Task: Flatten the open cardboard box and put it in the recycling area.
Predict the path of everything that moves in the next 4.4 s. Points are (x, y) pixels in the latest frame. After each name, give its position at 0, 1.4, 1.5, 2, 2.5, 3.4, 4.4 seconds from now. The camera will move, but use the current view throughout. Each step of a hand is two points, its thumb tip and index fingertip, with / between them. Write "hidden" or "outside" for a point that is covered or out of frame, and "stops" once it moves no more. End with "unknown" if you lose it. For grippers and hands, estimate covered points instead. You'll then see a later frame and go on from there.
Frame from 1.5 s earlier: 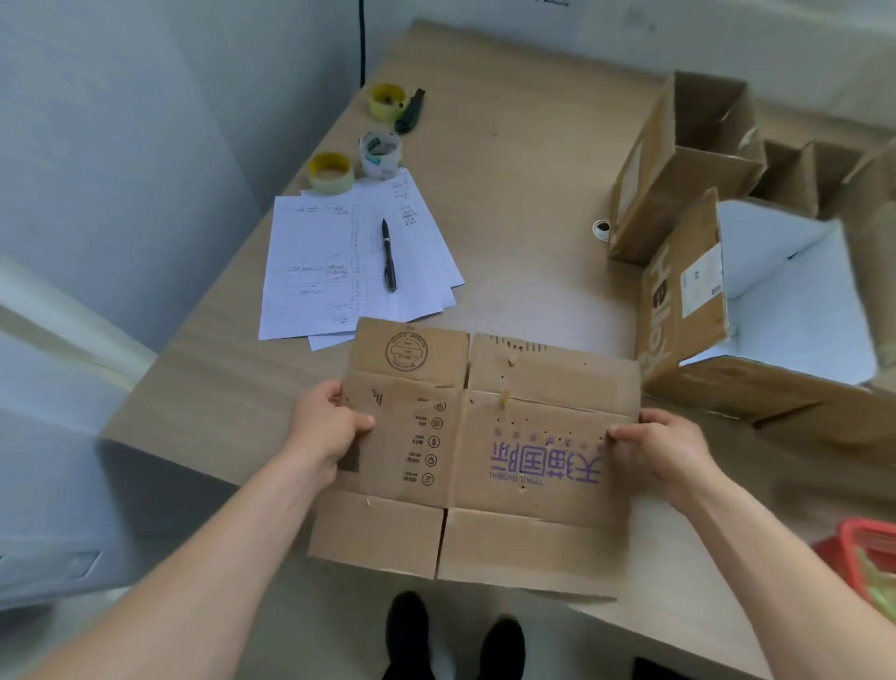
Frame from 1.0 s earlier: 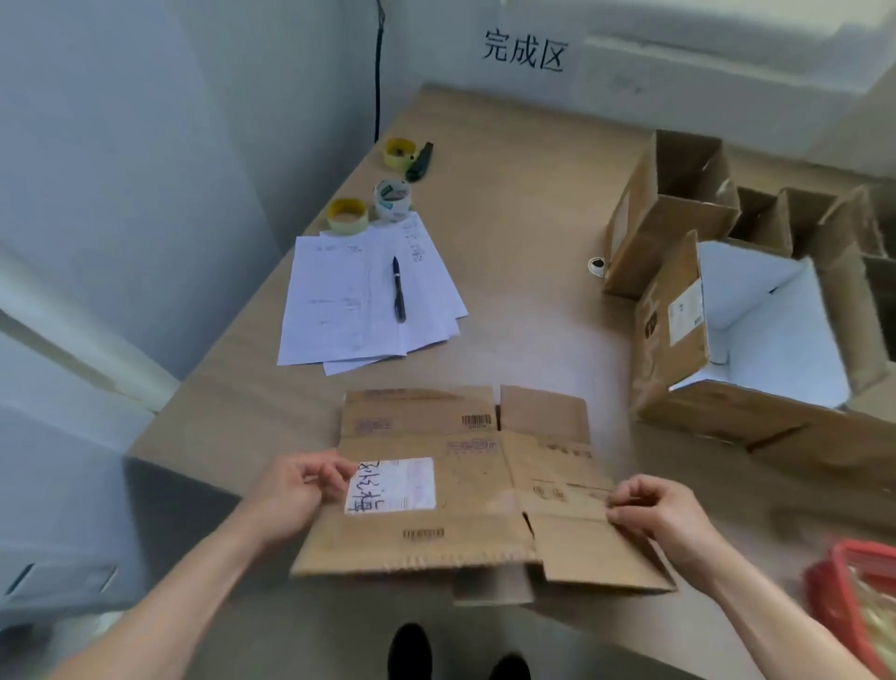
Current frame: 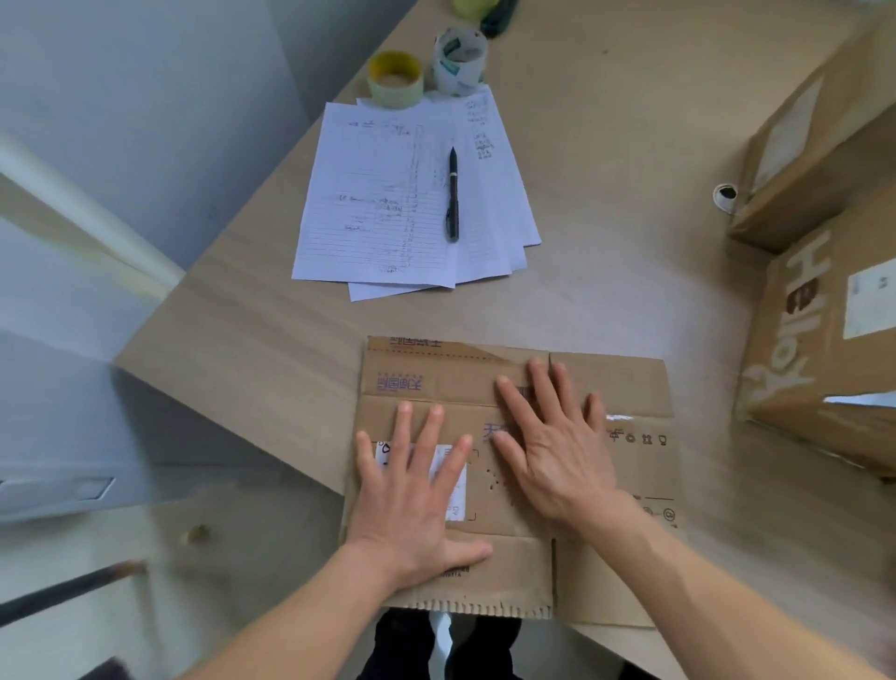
flattened cardboard box with purple print: (515, 477) outside outside hidden hidden outside hidden
left hand: (493, 544)/(460, 435) outside outside outside unknown
right hand: (496, 428)/(504, 379) (523, 616)/(550, 546) outside/(468, 589) outside outside outside outside

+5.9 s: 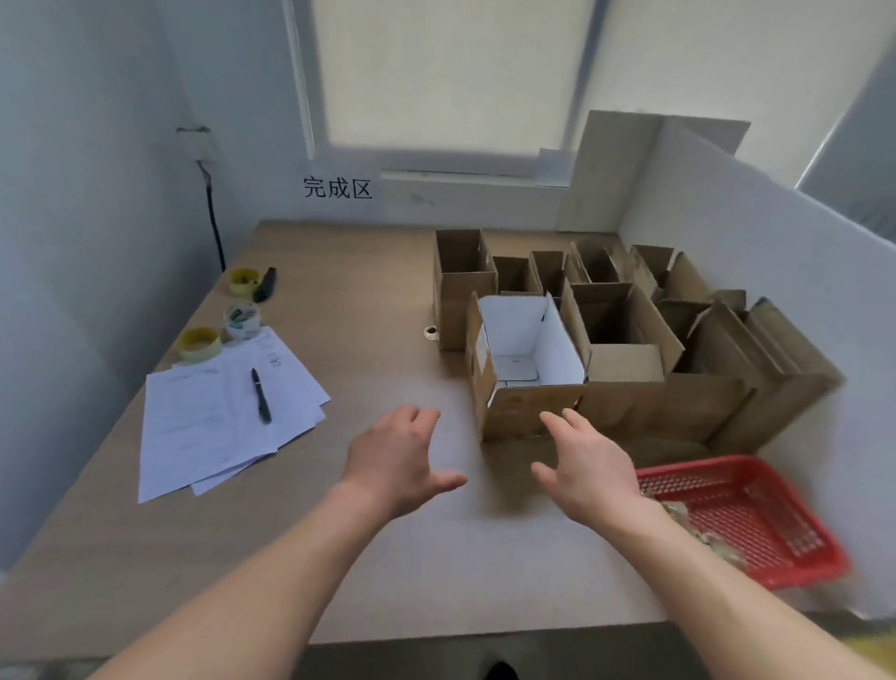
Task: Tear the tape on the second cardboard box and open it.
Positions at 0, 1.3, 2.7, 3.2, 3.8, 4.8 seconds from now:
Hello cardboard box with white interior: (525, 367) (452, 400) (429, 425) (421, 432) (414, 426) (432, 433)
strip of clear packing tape: hidden hidden (433, 443) (422, 445) (417, 441) (424, 461)
left hand: (466, 470)/(435, 407) (416, 434)/(374, 374) (446, 424)/(446, 381) (431, 408)/(438, 378) (438, 408)/(441, 379) (434, 415)/(438, 382)
right hand: (534, 458)/(544, 409) (508, 407)/(510, 390) (468, 437)/(477, 439) (441, 456)/(424, 434) (396, 458)/(397, 452) (420, 463)/(426, 475)

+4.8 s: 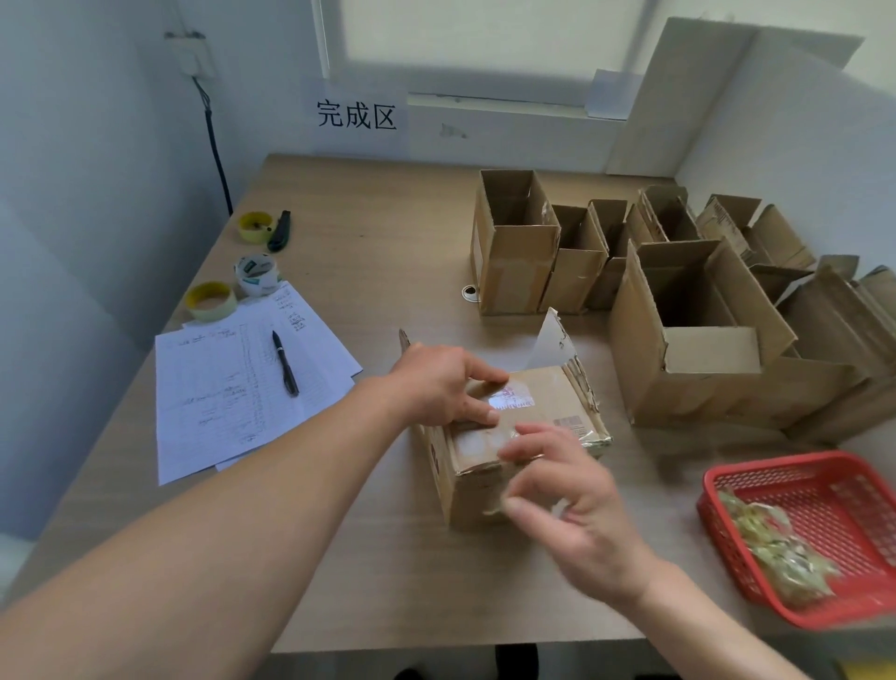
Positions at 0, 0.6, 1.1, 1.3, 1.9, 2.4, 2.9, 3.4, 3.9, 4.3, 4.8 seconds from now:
Hello cardboard box with white interior: (504, 435) (505, 439) (508, 438) (508, 437) (507, 441) (515, 443) (518, 446) (520, 443) (516, 443) (521, 424) (438, 434)
strip of clear packing tape: (510, 484) (549, 439) (557, 465) (569, 449) (559, 450) (557, 494) (553, 487) (545, 495) (521, 492) (535, 405) (426, 416)
left hand: (504, 411)/(504, 368) (509, 409)/(509, 365) (510, 414)/(511, 369) (505, 411)/(507, 367) (506, 412)/(508, 368) (505, 411)/(504, 365) (499, 413)/(499, 365) (503, 408)/(501, 366) (507, 406)/(502, 365) (525, 373)/(474, 364) (390, 385)/(377, 386)
right hand: (506, 487)/(514, 502) (507, 430)/(565, 406) (562, 462)/(585, 459) (574, 477)/(584, 412) (574, 449)/(572, 415) (651, 485)/(627, 508) (599, 430)/(607, 466) (584, 461)/(576, 461) (560, 511)/(565, 474) (598, 415)/(578, 420) (481, 377)/(487, 389)

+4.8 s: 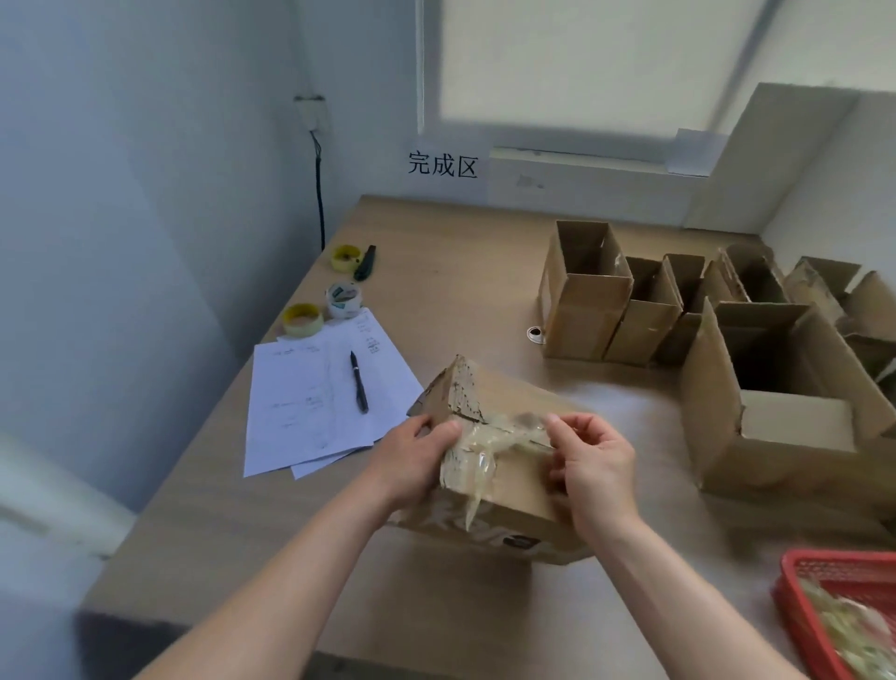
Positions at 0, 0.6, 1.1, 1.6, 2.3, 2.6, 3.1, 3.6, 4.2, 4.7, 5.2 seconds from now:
Hello cardboard box with white interior: (501, 465) (492, 466) (495, 464) (498, 457) (501, 466) (501, 469) (501, 474) (497, 491) (494, 513) (488, 512) (491, 497)
strip of clear packing tape: (490, 447) (444, 435) (449, 434) (458, 466) (480, 466) (450, 461) (477, 482) (460, 490) (506, 467) (513, 479) (509, 468)
left hand: (464, 413)/(446, 414) (443, 426)/(430, 427) (445, 427)/(447, 419) (444, 422)/(438, 410) (434, 426)/(436, 428) (433, 427)/(440, 429) (432, 429)/(439, 434) (425, 446)/(431, 461) (422, 464)/(429, 476) (409, 468)/(426, 473) (428, 473)/(420, 426)
right hand: (546, 417)/(551, 429) (497, 402)/(485, 395) (469, 439)/(443, 394) (477, 436)/(468, 388) (481, 454)/(480, 452) (471, 451)/(445, 430) (446, 496)/(466, 472) (448, 519)/(441, 490) (493, 466)/(504, 455) (528, 455)/(535, 453) (528, 447)/(527, 433)

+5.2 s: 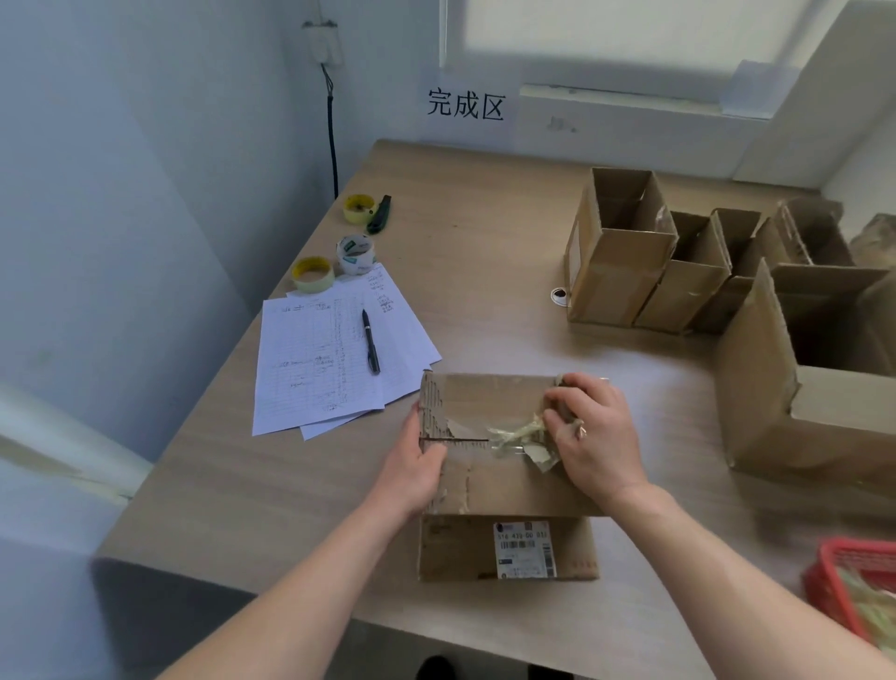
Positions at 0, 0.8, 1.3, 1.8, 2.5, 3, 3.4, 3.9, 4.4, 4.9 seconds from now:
Hello cardboard box with white interior: (508, 470) (509, 470) (511, 470) (509, 472) (480, 499) stops
strip of clear packing tape: (529, 440) (517, 436) (525, 431) (567, 428) (551, 438) (569, 436) (548, 438) (569, 437) (568, 449) (566, 447)
left hand: (442, 442)/(435, 391) (435, 435)/(427, 378) (440, 435)/(443, 391) (438, 437)/(445, 392) (414, 467)/(402, 441) stops
right hand: (550, 418)/(550, 404) (543, 419)/(538, 405) (512, 424)/(533, 427) (597, 412)/(588, 424) (565, 422)/(568, 458) (595, 405)/(594, 436) (519, 463)/(550, 433) (577, 437)/(598, 421) (534, 453)/(569, 457) (581, 446)/(576, 478)

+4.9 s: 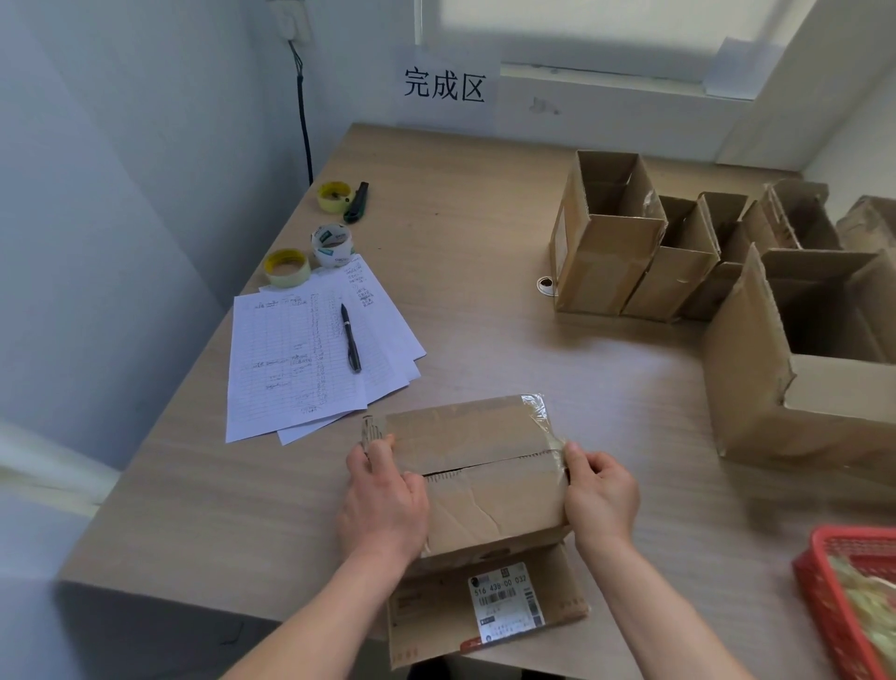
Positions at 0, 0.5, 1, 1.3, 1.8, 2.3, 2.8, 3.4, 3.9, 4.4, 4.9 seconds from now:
strip of clear packing tape: (557, 444) (573, 459) (558, 452) (566, 467) (560, 460) (562, 461) (563, 463) (576, 483) (560, 455) (578, 481) (579, 480)
right hand: (573, 443)/(568, 477) (589, 450)/(576, 456) (558, 468)/(547, 462) (586, 468)/(560, 468) (558, 491)/(558, 459) (536, 515)/(558, 468) (566, 502)/(551, 469) (605, 481)/(601, 520) (569, 465)/(591, 504) (605, 461)/(593, 492) (594, 491)/(615, 518)

